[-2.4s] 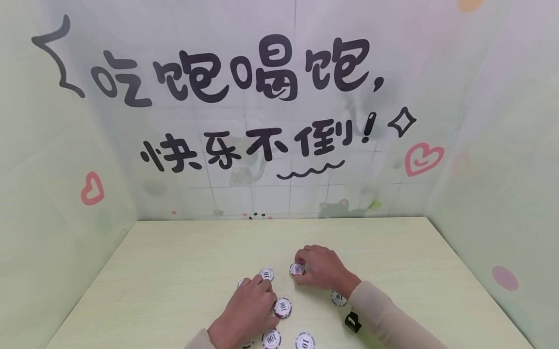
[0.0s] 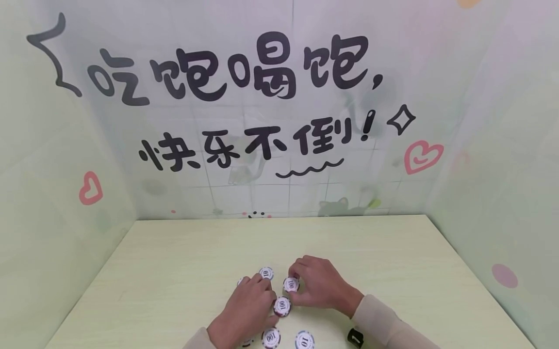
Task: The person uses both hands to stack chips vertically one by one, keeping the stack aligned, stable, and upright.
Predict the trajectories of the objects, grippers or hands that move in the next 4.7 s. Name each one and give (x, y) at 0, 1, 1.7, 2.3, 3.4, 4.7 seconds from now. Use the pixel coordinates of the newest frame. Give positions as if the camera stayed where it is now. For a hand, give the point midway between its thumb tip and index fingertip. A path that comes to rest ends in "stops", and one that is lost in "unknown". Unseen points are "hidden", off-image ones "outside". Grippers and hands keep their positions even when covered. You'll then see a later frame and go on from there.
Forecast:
red-edged 100 poker chip: (291, 285) (284, 302) stops
right hand: (283, 287) (276, 302) (274, 305) (274, 304) (312, 302) (331, 296)

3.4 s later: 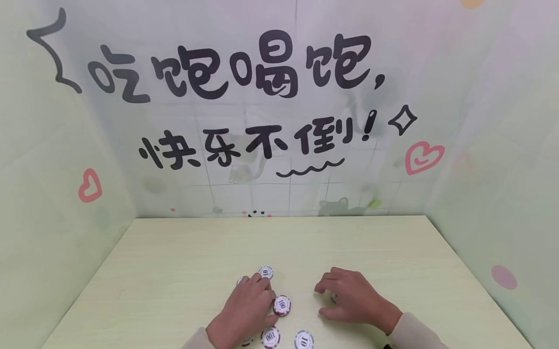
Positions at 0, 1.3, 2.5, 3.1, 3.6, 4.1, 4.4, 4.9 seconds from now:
green-edged 10 poker chip: (335, 298) (338, 295) (334, 294) (326, 296) (321, 297) (315, 299) (312, 297) (306, 296)
right hand: (312, 302) (330, 296) (328, 295) (319, 296) (314, 297) (309, 299) (305, 298) (299, 298)

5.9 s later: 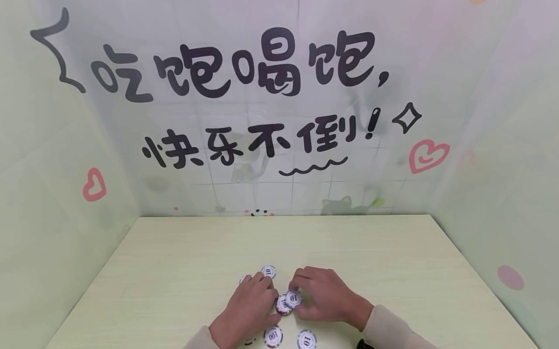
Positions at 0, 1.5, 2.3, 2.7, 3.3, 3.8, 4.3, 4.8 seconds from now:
left hand: (269, 308) (269, 308) (263, 308) (279, 317) (300, 340) (298, 338) (296, 332) (295, 333)

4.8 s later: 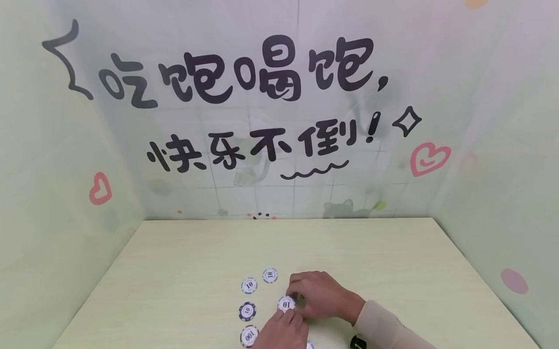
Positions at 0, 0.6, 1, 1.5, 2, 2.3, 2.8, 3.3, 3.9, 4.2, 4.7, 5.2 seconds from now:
green-edged 10 poker chip: (309, 345) (303, 342) (297, 336) (291, 327) (286, 317) (285, 312) (286, 306) stops
left hand: (297, 336) (293, 336) (292, 335) (284, 323) (279, 315) (278, 310) (277, 305) (278, 303) (274, 305) (271, 314) (269, 333) (266, 335)

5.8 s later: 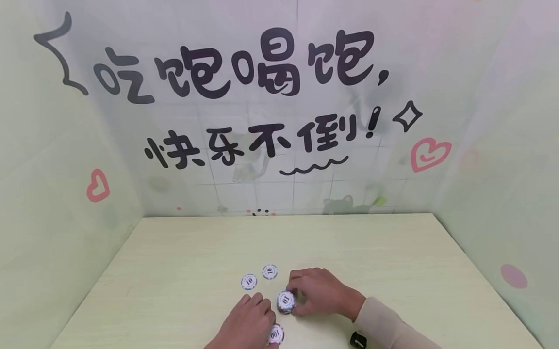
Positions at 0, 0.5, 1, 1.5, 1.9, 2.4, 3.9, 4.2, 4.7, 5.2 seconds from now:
red-edged 100 poker chip: (275, 334) (276, 333) (275, 332) (275, 330) (276, 326) (280, 317) (286, 298) stops
left hand: (265, 331) (266, 329) (264, 328) (265, 327) (268, 323) (269, 317) (276, 298) (276, 298) (273, 299) (259, 310)

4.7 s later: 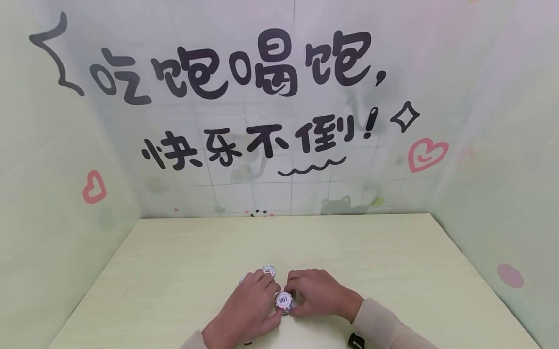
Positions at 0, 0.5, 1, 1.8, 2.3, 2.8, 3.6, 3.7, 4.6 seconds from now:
red-edged 100 poker chip: (248, 342) (248, 342) (248, 342) (248, 332) (249, 332) (249, 331) (259, 320) (261, 318) (270, 306)
left hand: (271, 301) (257, 311) (247, 327) (240, 329) (238, 329) (240, 329) (250, 321) (252, 319) (261, 306)

